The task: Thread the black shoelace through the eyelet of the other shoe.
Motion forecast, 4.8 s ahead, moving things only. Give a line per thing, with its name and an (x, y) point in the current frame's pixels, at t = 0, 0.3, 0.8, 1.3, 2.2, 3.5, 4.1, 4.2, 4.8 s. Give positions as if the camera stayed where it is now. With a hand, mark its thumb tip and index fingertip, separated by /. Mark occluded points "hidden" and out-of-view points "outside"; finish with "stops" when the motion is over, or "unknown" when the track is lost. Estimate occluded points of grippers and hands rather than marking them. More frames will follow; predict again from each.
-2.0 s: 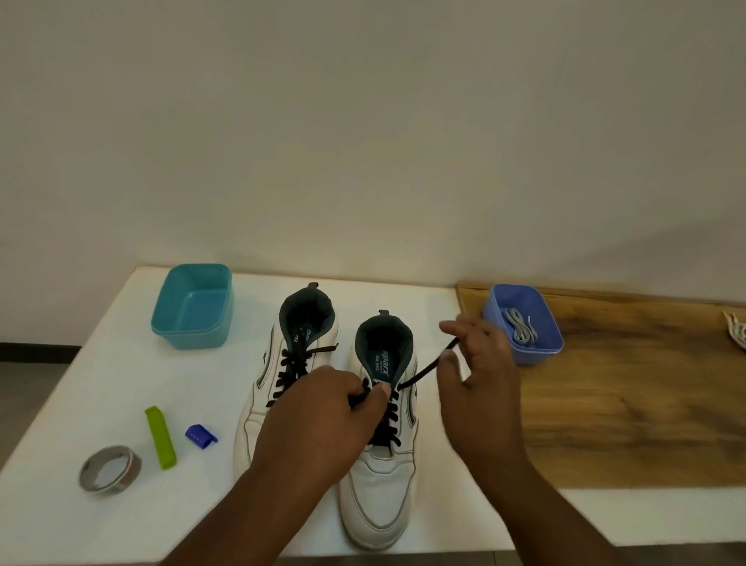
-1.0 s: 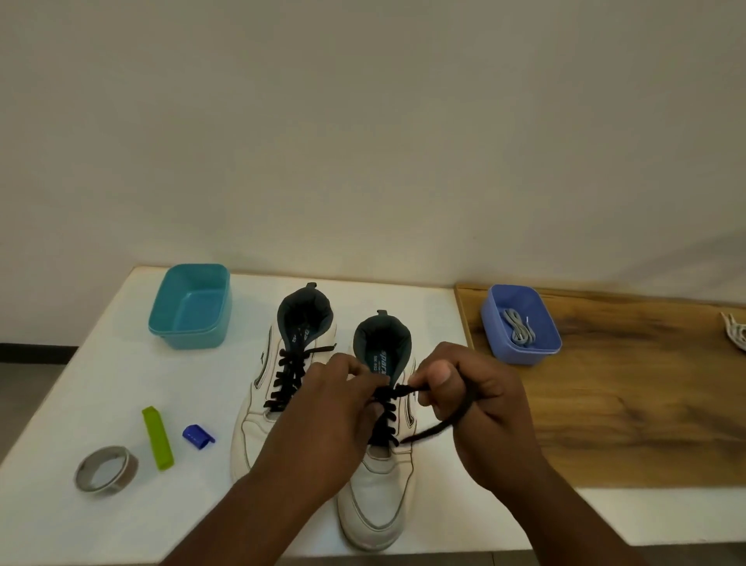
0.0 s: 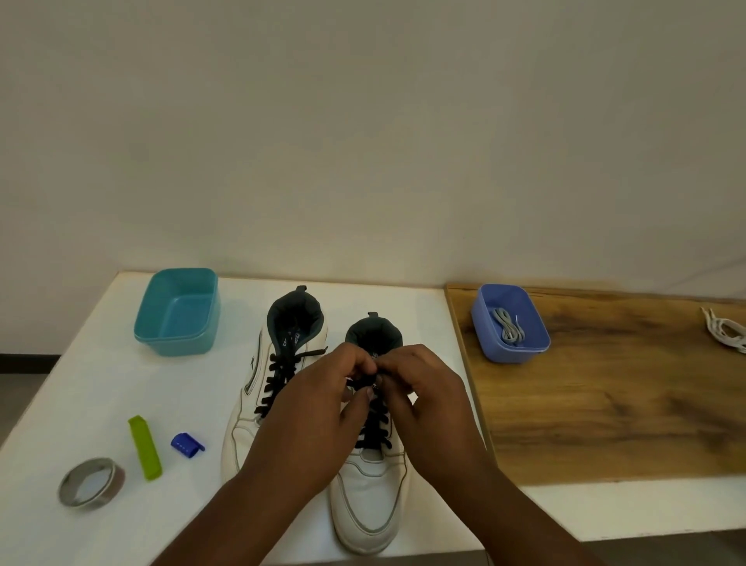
left hand: (371, 388)/(375, 373) (369, 382)/(376, 366) (358, 367)/(361, 343) (359, 366)/(365, 366) (358, 373)/(367, 383) (358, 379)/(357, 381) (339, 378)/(328, 410) (334, 361)/(339, 394) (349, 373)/(369, 353)
right hand: (385, 372)/(368, 362) (376, 379)/(362, 363) (361, 391)/(356, 372) (395, 368)/(381, 353) (401, 390)/(398, 385) (401, 389)/(401, 397) (439, 382)/(458, 408) (444, 360)/(465, 399) (402, 379)/(394, 369)

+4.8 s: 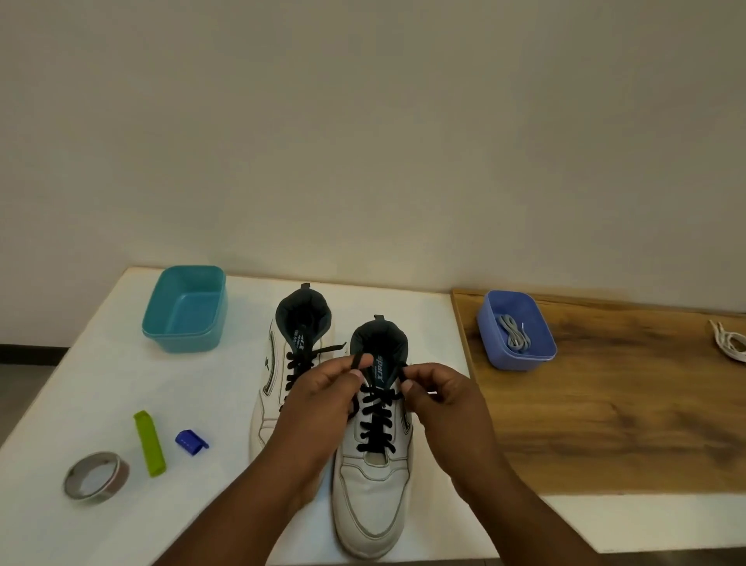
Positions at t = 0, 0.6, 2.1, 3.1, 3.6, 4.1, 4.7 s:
left hand: (355, 374)/(375, 355) (364, 375)/(383, 353) (366, 365)/(381, 371) (380, 372)/(396, 356) (357, 358)/(378, 370) (370, 371)/(387, 353) (369, 375)/(363, 355)
right hand: (408, 382)/(400, 372) (406, 386)/(400, 376) (387, 383)/(378, 367) (396, 376)/(383, 356) (401, 379)/(380, 382) (393, 382)/(370, 380) (404, 375)/(382, 371)

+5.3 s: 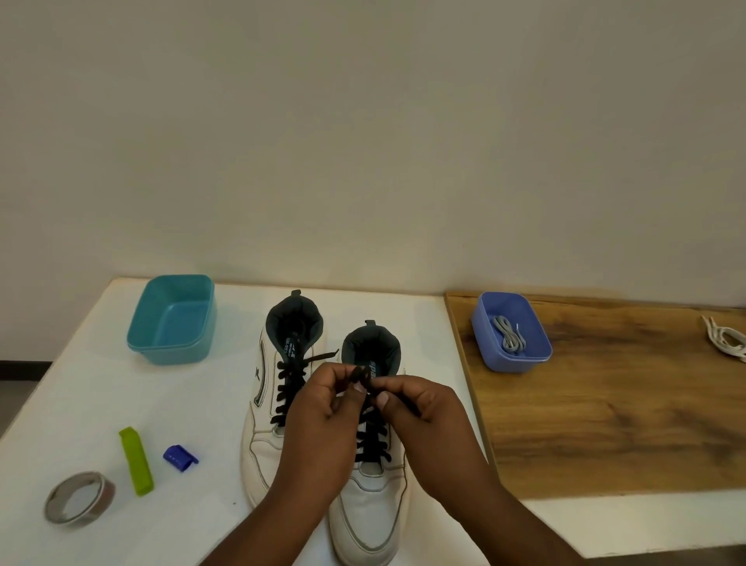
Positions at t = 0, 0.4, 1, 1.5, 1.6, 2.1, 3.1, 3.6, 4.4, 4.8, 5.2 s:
black shoelace: (372, 407) (368, 409) (367, 407) (375, 408) (375, 408) (377, 416) (377, 418) (379, 419) (375, 423) (378, 412) (379, 416)
left hand: (361, 381)/(371, 373) (358, 384)/(372, 370) (357, 378)/(365, 365) (351, 370)/(360, 359) (355, 370)/(363, 357) (370, 389)/(373, 361) (371, 389)/(375, 390) (376, 392)/(377, 400) (369, 380)/(373, 404) (349, 379)/(352, 383) (334, 377)/(331, 397)
right hand: (384, 393)/(367, 380) (374, 400)/(360, 407) (374, 396)/(362, 387) (407, 376)/(384, 386) (407, 374)/(386, 385) (392, 387)/(381, 406) (378, 400)/(389, 390) (392, 402)/(392, 418) (377, 406)/(376, 409) (410, 400)/(407, 420) (403, 428)/(412, 454)

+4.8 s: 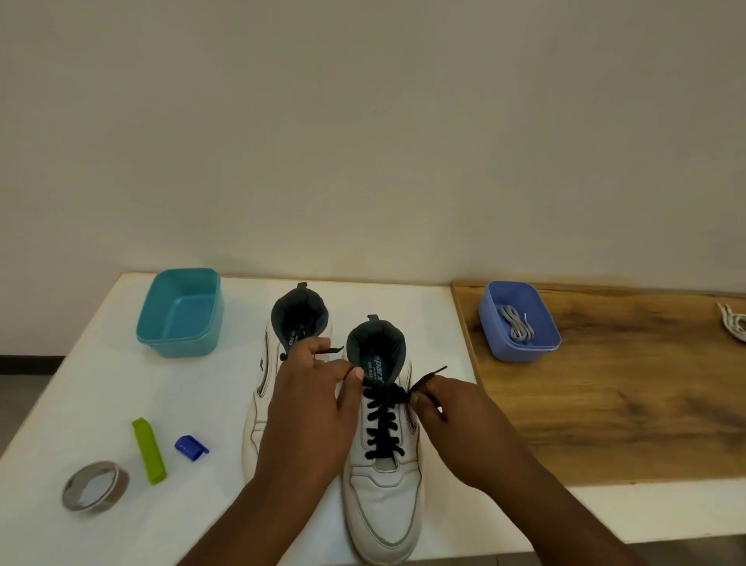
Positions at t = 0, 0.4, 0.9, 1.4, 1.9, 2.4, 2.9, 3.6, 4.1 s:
black shoelace: (385, 403) (386, 406) (383, 412) (384, 411) (388, 419) (388, 419) (385, 425) (391, 415) (383, 419)
left hand: (355, 370)/(358, 374) (340, 368)/(338, 388) (330, 365)/(328, 379) (321, 366)/(322, 373) (337, 370)/(326, 342) (383, 398)/(369, 379) (361, 395)/(357, 350) (391, 412)/(382, 428) (376, 403)/(368, 429)
right hand: (416, 391)/(414, 410) (410, 418)/(419, 444) (414, 454)/(429, 480) (430, 433)/(429, 458) (420, 409)/(424, 429) (386, 377)/(384, 385) (420, 385)/(411, 378) (386, 382)/(388, 387) (403, 368)/(400, 374)

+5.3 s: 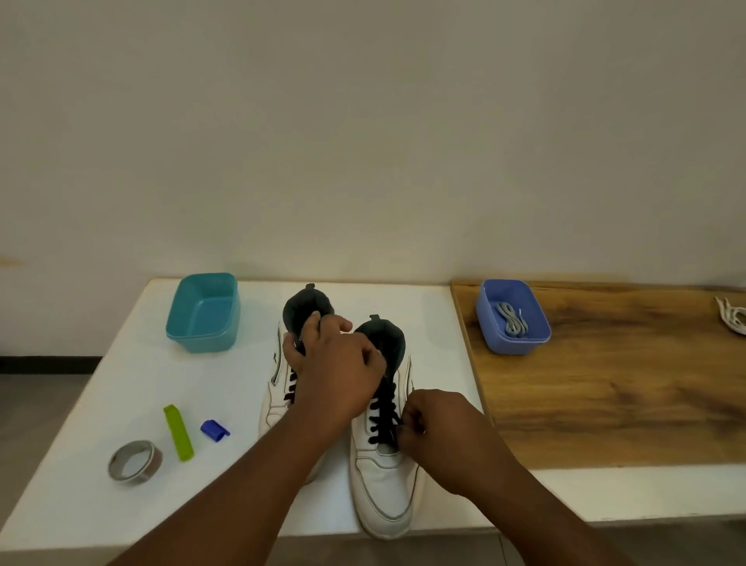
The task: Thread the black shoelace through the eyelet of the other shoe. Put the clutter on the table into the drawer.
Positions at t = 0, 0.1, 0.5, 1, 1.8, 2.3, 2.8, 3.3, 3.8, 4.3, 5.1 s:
white sneaker: (382, 431) (382, 431) (382, 431) (389, 427) (369, 390) (367, 385) stops
black shoelace: (386, 408) (386, 409) (385, 408) (367, 372) stops
white drawer: hidden hidden hidden hidden (298, 529) (298, 529) (298, 529) (298, 529) (298, 529) (298, 529) (284, 549)
left hand: (373, 349)/(373, 359) (368, 356)/(368, 364) (365, 356)/(364, 355) (379, 420)/(368, 371) (326, 452)/(306, 395) (320, 413)/(284, 334) unknown
right hand: (399, 424)/(406, 432) (400, 434)/(410, 442) (396, 439)/(411, 449) (395, 427)/(401, 395) (357, 423)/(391, 364) (329, 398)/(381, 311) (152, 312)/outside unknown

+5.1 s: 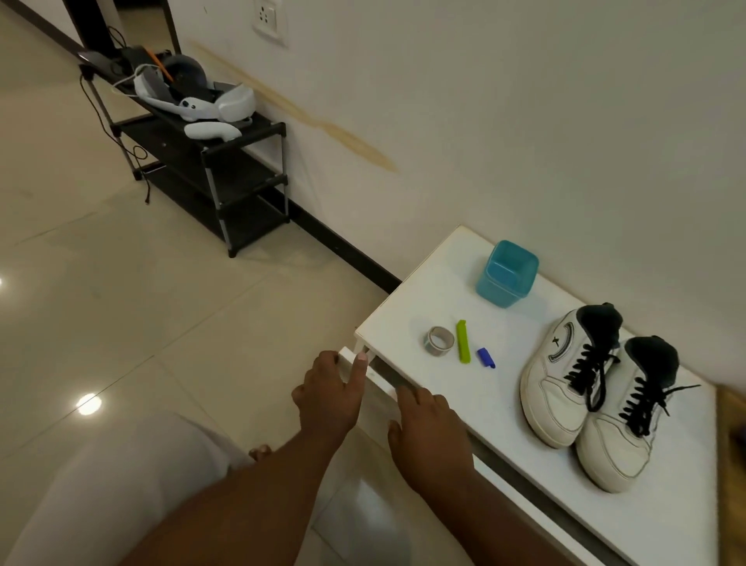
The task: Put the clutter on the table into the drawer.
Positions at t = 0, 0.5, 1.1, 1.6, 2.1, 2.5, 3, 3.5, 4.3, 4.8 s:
grey tape roll: (439, 341) (439, 341) (426, 359) (420, 418) (416, 463) (411, 464) (413, 465) (413, 465) (413, 465) hidden
lime green plastic stick: (463, 341) (463, 341) (467, 339) (461, 471) (446, 476) (470, 505) (522, 514) stops
white drawer: (478, 473) (468, 508) (458, 501) (458, 501) (458, 501) (458, 501) (458, 501) (458, 501) (458, 501) (491, 489)
left hand: (358, 355)/(343, 365) (398, 361)/(395, 334) (437, 374)/(428, 363) (418, 472)/(404, 456) (409, 469)/(398, 454) (407, 450)/(405, 449) (403, 423)/(397, 424) (386, 447)/(385, 446) (428, 493)/(447, 463) (448, 510)/(493, 447)
right hand: (390, 414)/(394, 388) (391, 502)/(383, 450) (463, 349)/(472, 347) (461, 490)/(463, 471) (448, 490)/(448, 484) (455, 489)/(449, 482) (476, 376)/(468, 369) (444, 508)/(445, 517) outside/(463, 522) (478, 529)/(514, 471)

